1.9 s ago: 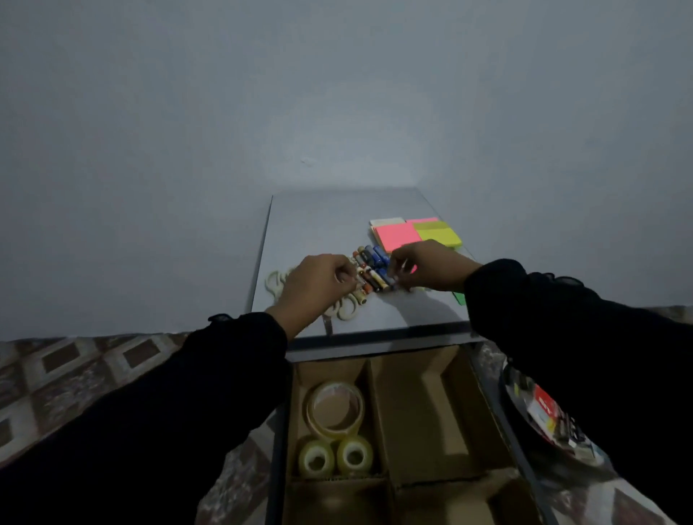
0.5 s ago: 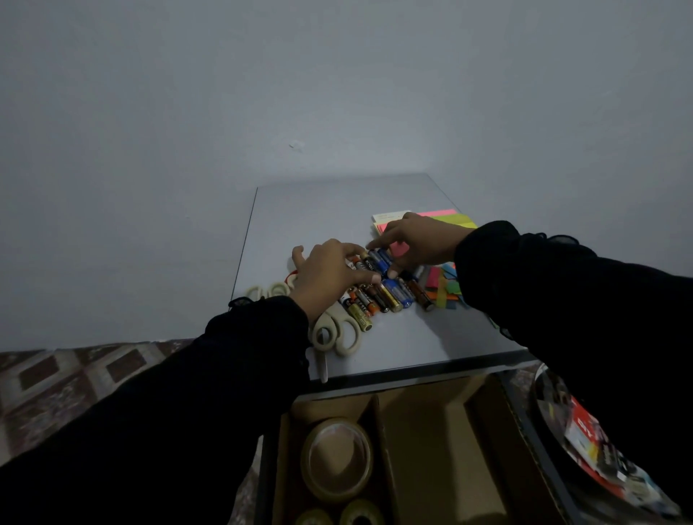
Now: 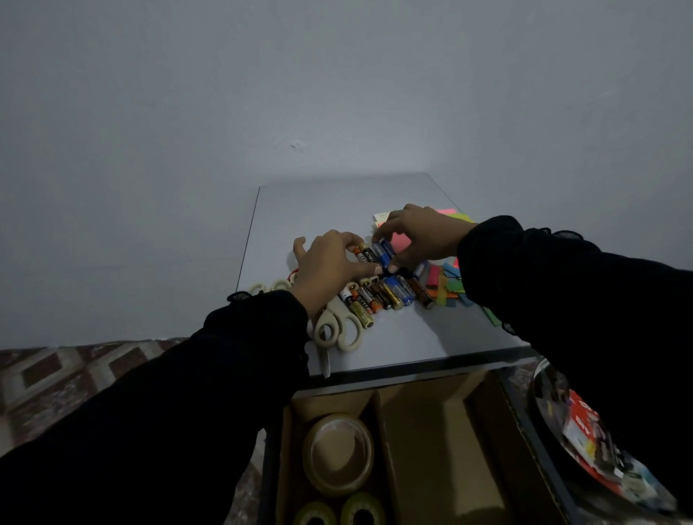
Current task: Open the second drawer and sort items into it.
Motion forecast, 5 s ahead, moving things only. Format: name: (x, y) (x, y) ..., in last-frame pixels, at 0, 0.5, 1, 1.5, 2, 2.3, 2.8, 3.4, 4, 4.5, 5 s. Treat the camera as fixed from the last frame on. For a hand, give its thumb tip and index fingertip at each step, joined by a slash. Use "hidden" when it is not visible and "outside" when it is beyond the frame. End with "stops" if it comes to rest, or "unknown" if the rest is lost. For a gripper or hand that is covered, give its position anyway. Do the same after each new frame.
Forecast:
bunch of blue batteries: (384, 253) (405, 295) outside outside outside outside outside outside outside outside outside
bunch of black and orange batteries: (363, 254) (347, 289) outside outside outside outside outside outside outside outside outside
left hand: (381, 260)/(362, 241) (372, 300)/(349, 266) outside/(315, 477) outside outside outside outside outside outside outside outside
right hand: (382, 267)/(369, 235) (403, 312)/(378, 270) outside/(354, 480) outside outside outside outside outside outside outside outside

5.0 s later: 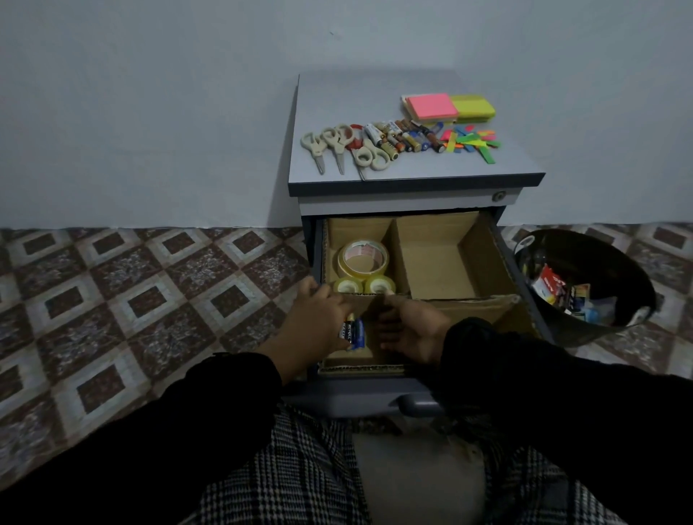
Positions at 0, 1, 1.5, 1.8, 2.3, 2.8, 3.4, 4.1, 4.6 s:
bunch of blue batteries: (356, 334) (378, 333) (375, 336) (370, 336) (348, 334) (348, 335) (353, 334) stops
bunch of black and orange batteries: (346, 329) (358, 338) (343, 339) (343, 339) (343, 339) (343, 339) (335, 331) stops
left hand: (355, 334)/(352, 301) (345, 359)/(347, 335) (358, 332)/(358, 322) (341, 324)/(332, 291) (320, 297)/(323, 286) (324, 306)/(324, 286) stops
right hand: (382, 294)/(372, 318) (383, 285)/(372, 308) (381, 285)/(371, 308) (377, 289)/(378, 311) (356, 318)/(351, 326) (367, 336)/(353, 334) (343, 347)/(331, 351) (360, 344)/(359, 343) (367, 328)/(361, 319)

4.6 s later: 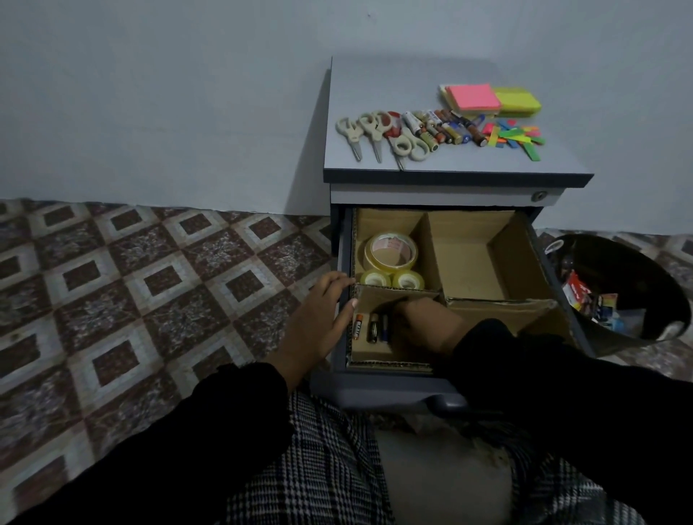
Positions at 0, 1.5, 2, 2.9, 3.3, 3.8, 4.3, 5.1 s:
bunch of white batteries: hidden hidden hidden hidden hidden hidden (440, 100) (431, 113)
left hand: (355, 296)/(354, 275) (357, 297)/(354, 277) (356, 297)/(354, 277) (357, 296)/(355, 277) (358, 297)/(354, 277) (373, 260)/(367, 244) (419, 156)/(407, 136) (436, 114)/(424, 99)
right hand: (395, 324)/(388, 314) (384, 327)/(374, 322) (393, 333)/(382, 327) (394, 333)/(378, 328) (394, 332)/(381, 334) (425, 288)/(415, 277) (467, 154)/(458, 147) (447, 106)/(435, 102)

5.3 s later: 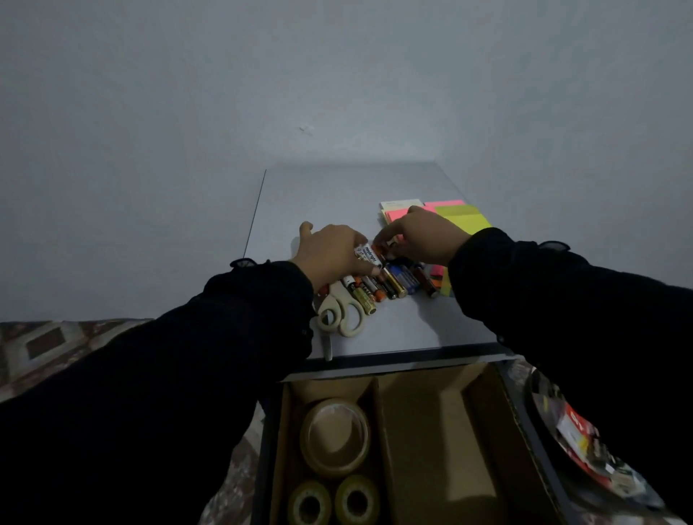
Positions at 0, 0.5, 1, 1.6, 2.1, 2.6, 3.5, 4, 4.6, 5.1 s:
bunch of copper-brown batteries: (384, 249) (382, 249) (378, 224) (341, 415) outside outside outside outside hidden hidden
bunch of white batteries: (367, 254) (370, 253) (360, 234) (295, 461) outside outside outside outside outside outside
left hand: (382, 264)/(365, 236) (387, 263)/(364, 246) (381, 243)/(361, 217) (327, 487)/(312, 404) outside outside outside outside outside outside
right hand: (387, 243)/(371, 235) (380, 265)/(363, 235) (378, 242)/(368, 209) (344, 458)/(328, 381) outside outside outside outside outside (433, 509)/(439, 499)

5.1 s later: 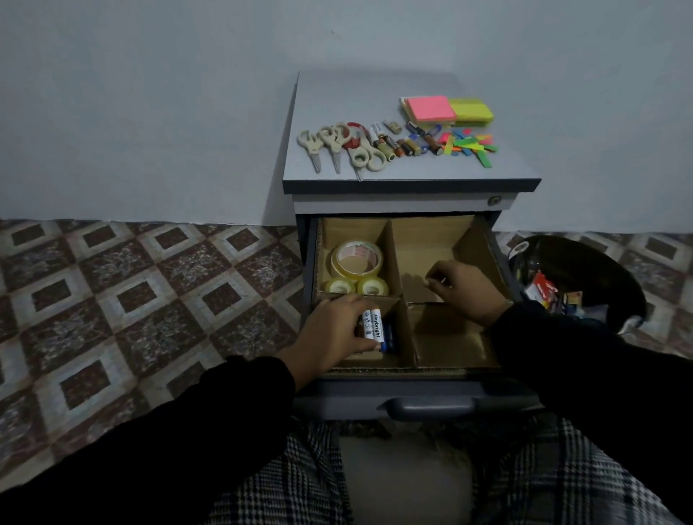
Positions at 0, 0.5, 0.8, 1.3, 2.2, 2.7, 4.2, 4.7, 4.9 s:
bunch of white batteries: (372, 326) (357, 329) (352, 334) (350, 339) (334, 347) (334, 347) (333, 344) (326, 342) (328, 339)
left hand: (378, 341)/(380, 300) (364, 339)/(363, 305) (352, 340)/(354, 312) (351, 339)/(346, 321) (338, 331)/(339, 305) (330, 313)/(325, 292) stops
right hand: (424, 280)/(429, 282) (420, 288)/(434, 309) (419, 289)/(434, 309) (418, 288)/(432, 307) (413, 287)/(419, 292) (352, 335)/(338, 336) (346, 331)/(331, 333) (352, 337)/(335, 349) (349, 340)/(324, 349)

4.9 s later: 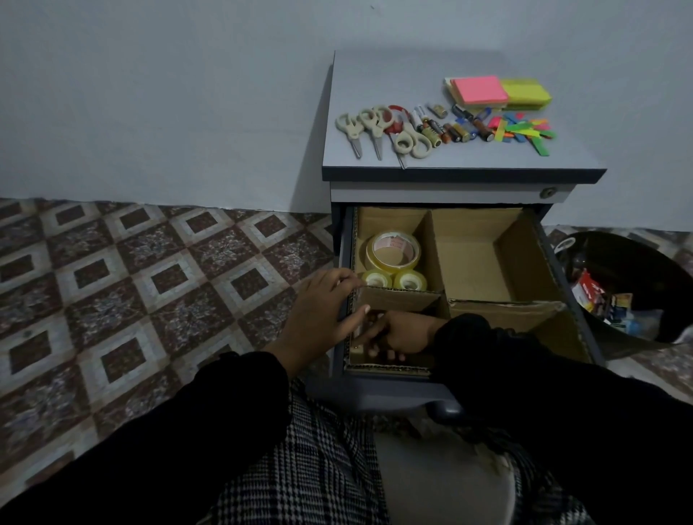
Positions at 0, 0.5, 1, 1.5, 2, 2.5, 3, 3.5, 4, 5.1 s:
bunch of black batteries with white lettering: (440, 132) (440, 132) (440, 132) (440, 132) (440, 132) (439, 129) (438, 129) (438, 127) (443, 124) (445, 113)
bunch of black and gold batteries: (456, 132) (456, 132) (456, 132) (456, 132) (457, 132) (457, 131) (456, 131) (455, 128) (461, 124) (466, 112)
left hand: (364, 304)/(361, 283) (365, 305)/(361, 284) (366, 306)/(361, 285) (380, 246)/(374, 233) (425, 152)/(410, 125) (455, 138)/(427, 123) (460, 137)/(428, 127) (457, 134)/(430, 124) (459, 131)/(434, 114) (458, 118)/(447, 100)
right hand: (385, 335)/(358, 343) (374, 337)/(368, 330) (383, 328)/(363, 320) (420, 261)/(407, 254) (463, 149)/(454, 138) (465, 139)/(447, 108) (458, 145)/(441, 114) (453, 144)/(442, 129) (456, 140)/(446, 117) (465, 124)/(456, 99)

